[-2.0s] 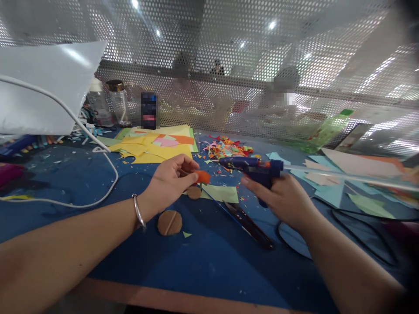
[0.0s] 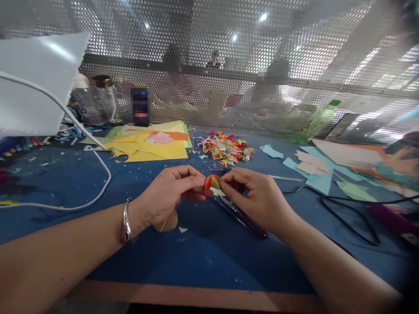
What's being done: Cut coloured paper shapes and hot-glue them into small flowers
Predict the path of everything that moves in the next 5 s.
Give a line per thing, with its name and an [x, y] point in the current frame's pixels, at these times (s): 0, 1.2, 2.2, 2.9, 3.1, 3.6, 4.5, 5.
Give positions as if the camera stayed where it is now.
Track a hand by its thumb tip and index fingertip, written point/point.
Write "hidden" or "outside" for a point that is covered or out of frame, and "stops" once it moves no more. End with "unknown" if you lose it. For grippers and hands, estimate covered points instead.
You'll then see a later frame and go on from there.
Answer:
orange and green folded paper flower: [212, 184] [212, 184] [211, 214] stops
small cardboard disc: [189, 189] [189, 189] [189, 189] [189, 189] [189, 189] [190, 188] [199, 201] [198, 202]
left hand: [209, 180]/[204, 184] [214, 183]/[210, 181] [182, 183]/[186, 181] [185, 179]/[189, 181] [185, 179]/[189, 181] [194, 195]/[193, 184] [199, 208]/[201, 198] [181, 179]/[182, 180]
right hand: [221, 183]/[223, 192] [218, 189]/[220, 197] [218, 207]/[222, 213] [229, 208]/[230, 211] [233, 207]/[235, 210] [237, 203]/[242, 209] stops

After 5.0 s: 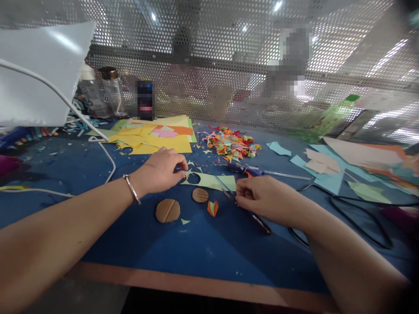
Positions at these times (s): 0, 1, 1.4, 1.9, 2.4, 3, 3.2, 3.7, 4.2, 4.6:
light green paper strip: [216, 182] [216, 182] [218, 182] [216, 182] [215, 183] [216, 182] [215, 181] [211, 159] [195, 160] [188, 159]
left hand: [183, 172]/[184, 172] [201, 181]/[203, 182] [202, 181]/[208, 183] [197, 179]/[198, 174] [195, 173]/[193, 175] [200, 180]/[197, 179] [201, 178]/[197, 179] [196, 164]/[192, 165] [184, 159]/[185, 150] [180, 158]/[178, 142]
right hand: [241, 198]/[246, 205] [241, 197]/[248, 202] [242, 197]/[248, 202] [243, 197]/[248, 203] [241, 198]/[248, 203] [240, 200]/[244, 205] [236, 194]/[241, 199] [235, 185]/[239, 189] [245, 195]/[242, 195] [243, 194]/[247, 197]

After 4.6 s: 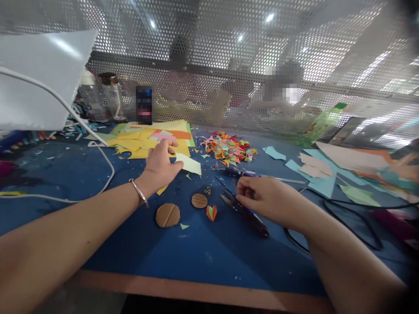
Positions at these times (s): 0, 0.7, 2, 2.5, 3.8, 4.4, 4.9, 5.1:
small cardboard disc: [199, 201] [199, 201] [188, 191] hidden hidden hidden hidden hidden
left hand: [179, 163]/[178, 147] [201, 204]/[200, 195] [192, 190]/[196, 185] [200, 188]/[203, 191] [211, 186]/[210, 189] [216, 189]/[213, 189] [218, 191]/[217, 188] [211, 184]/[207, 189]
right hand: [241, 199]/[245, 202] [228, 202]/[227, 204] [218, 209]/[223, 215] [218, 205]/[221, 210] [222, 189]/[224, 195] [217, 194]/[226, 202] [218, 196]/[226, 203] [219, 190]/[226, 199]

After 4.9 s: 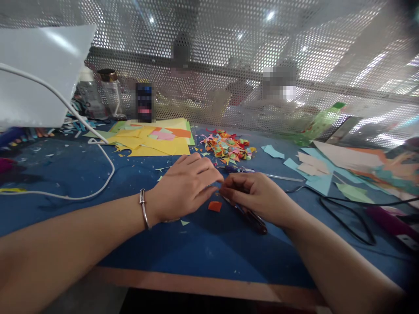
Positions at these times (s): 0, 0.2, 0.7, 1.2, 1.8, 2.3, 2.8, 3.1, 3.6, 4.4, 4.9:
orange and green folded paper flower: [215, 206] [215, 206] [214, 194] [214, 183] [216, 188] [217, 189] [214, 184] [214, 185] [215, 185] [215, 189] [213, 193]
left hand: [218, 187]/[218, 185] [212, 181]/[208, 186] [215, 209]/[217, 209] [209, 186]/[212, 187] [208, 190]/[211, 193] [217, 189]/[213, 179] [211, 183]/[208, 170] [216, 184]/[210, 178] [216, 189]/[212, 183] [218, 188]/[211, 186] [214, 191]/[212, 192]
right hand: [218, 192]/[226, 200] [219, 187]/[226, 196] [220, 186]/[225, 195] [219, 189]/[223, 197] [217, 185]/[223, 196] [221, 185]/[223, 195] [220, 186]/[219, 193] [220, 186]/[216, 190] [219, 185]/[216, 190] [219, 192]/[216, 194] [220, 193]/[218, 199]

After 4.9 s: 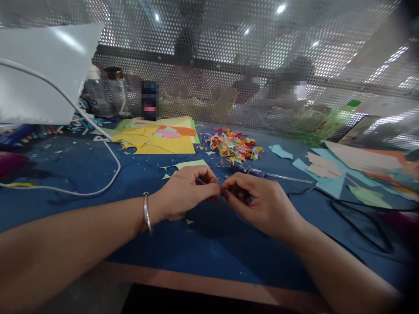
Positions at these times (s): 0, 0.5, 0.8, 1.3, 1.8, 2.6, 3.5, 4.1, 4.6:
orange and green folded paper flower: [219, 192] [220, 190] [220, 190] [226, 189] [228, 193] [223, 193] [216, 205] [214, 210] [223, 204]
left hand: [220, 190]/[219, 191] [215, 189]/[215, 191] [221, 191]/[220, 191] [229, 197]/[224, 183] [226, 195]/[222, 185] [223, 195]/[219, 188] [222, 199]/[219, 192] [223, 199]/[220, 185] [223, 198]/[223, 179]
right hand: [226, 193]/[224, 198] [225, 194]/[221, 197] [225, 192]/[224, 197] [230, 190]/[225, 192] [235, 192]/[228, 194] [230, 193]/[226, 197] [224, 206]/[219, 207] [221, 213]/[217, 212] [224, 206]/[228, 203]

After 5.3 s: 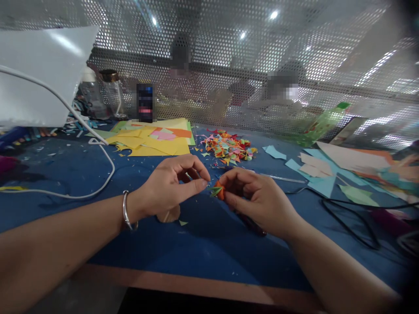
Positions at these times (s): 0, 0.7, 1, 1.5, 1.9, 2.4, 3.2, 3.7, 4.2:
left hand: [209, 183]/[207, 183] [207, 186]/[212, 187] [206, 186]/[212, 186] [206, 188]/[213, 189] [206, 189]/[213, 189] [214, 194]/[212, 190] [210, 189]/[212, 191] [209, 195]/[208, 198] [210, 190]/[211, 191]
right hand: [220, 194]/[219, 191] [222, 193]/[219, 188] [222, 194]/[219, 189] [222, 193]/[219, 190] [221, 192]/[219, 189] [220, 193]/[218, 192] [220, 194]/[218, 194] [216, 197]/[215, 199] [219, 190]/[215, 192]

